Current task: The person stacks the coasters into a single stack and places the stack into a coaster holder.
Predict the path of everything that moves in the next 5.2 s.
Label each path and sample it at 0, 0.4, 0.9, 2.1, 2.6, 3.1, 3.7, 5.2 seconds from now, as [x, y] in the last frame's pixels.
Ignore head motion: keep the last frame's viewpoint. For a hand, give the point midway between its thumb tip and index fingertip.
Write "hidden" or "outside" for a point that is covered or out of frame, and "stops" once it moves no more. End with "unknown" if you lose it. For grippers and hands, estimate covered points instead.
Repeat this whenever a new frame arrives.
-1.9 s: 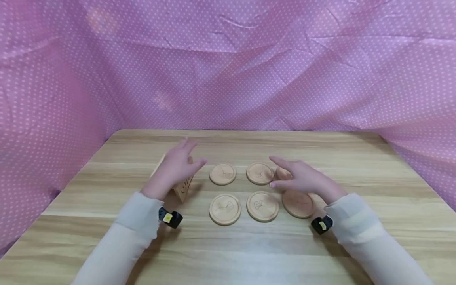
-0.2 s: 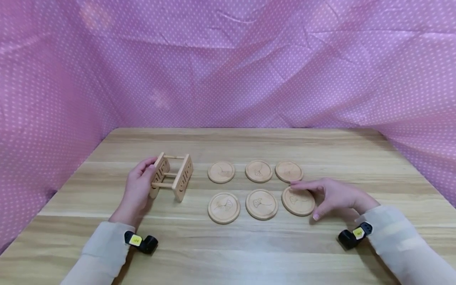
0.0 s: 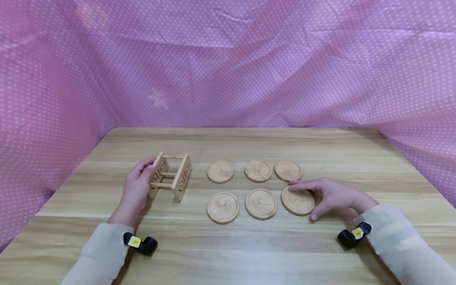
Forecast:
round wooden coaster: [297, 199] [297, 200] [295, 199] [272, 201] [263, 201] stops
right hand: [297, 203] [294, 203] [293, 201] [270, 201] [261, 201] [258, 200] [263, 179] [282, 168]

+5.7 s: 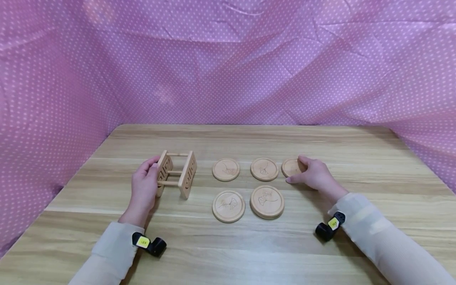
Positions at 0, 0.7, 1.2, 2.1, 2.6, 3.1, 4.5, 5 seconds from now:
round wooden coaster: [293, 168] [289, 165] [285, 167] [279, 174] [275, 182] [270, 192] [268, 198] [268, 197]
right hand: [289, 167] [285, 164] [280, 166] [273, 173] [270, 182] [265, 191] [263, 196] [263, 176]

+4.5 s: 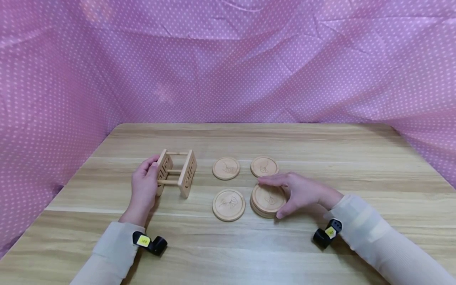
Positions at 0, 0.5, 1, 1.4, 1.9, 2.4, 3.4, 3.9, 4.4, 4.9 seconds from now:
round wooden coaster: [264, 167] [264, 167] [264, 167] [264, 167] [264, 168] [263, 167] [265, 164] [268, 162] [267, 166] [266, 178]
right hand: [263, 196] [263, 176] [263, 164] [261, 162] [261, 164] [259, 166] [262, 163] [265, 160] [264, 165] [264, 176]

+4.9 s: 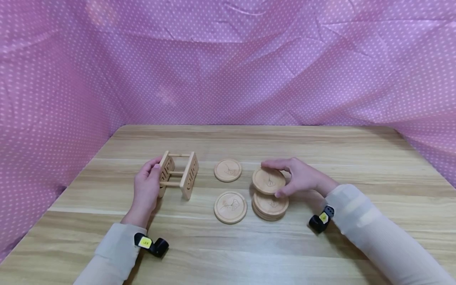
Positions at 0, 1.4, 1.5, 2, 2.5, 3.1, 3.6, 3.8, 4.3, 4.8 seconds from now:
round wooden coaster: [269, 180] [272, 196] stops
right hand: [266, 179] [268, 196] [268, 196] [267, 192] [253, 193] [233, 196] [223, 202] [222, 203] [221, 205] [220, 208]

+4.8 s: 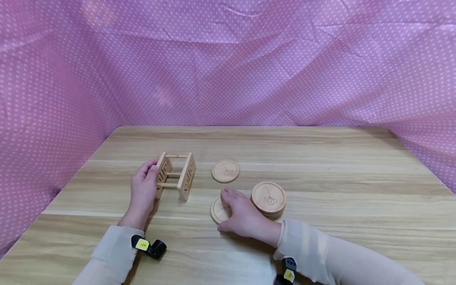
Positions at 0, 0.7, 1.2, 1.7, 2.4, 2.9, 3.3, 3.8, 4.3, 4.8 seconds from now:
round wooden coaster: [224, 209] [224, 210] [222, 208] [223, 202] [236, 194] [246, 192] [255, 192] [265, 193] stops
right hand: [217, 207] [216, 210] [215, 207] [215, 200] [228, 193] [238, 191] [248, 190] [258, 190] stops

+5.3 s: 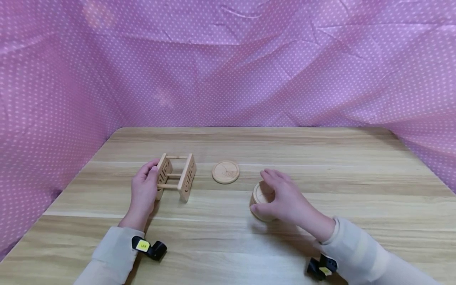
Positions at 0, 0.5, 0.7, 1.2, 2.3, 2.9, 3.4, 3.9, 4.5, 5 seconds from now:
round wooden coaster: [226, 172] [226, 172] [226, 172] [226, 172] [226, 172] [222, 171] [222, 173] [218, 175] [217, 167] [215, 161]
right hand: [254, 188] [244, 176] [237, 173] [226, 161] [219, 162] [220, 168] [219, 178] [216, 184] [213, 173] [210, 168]

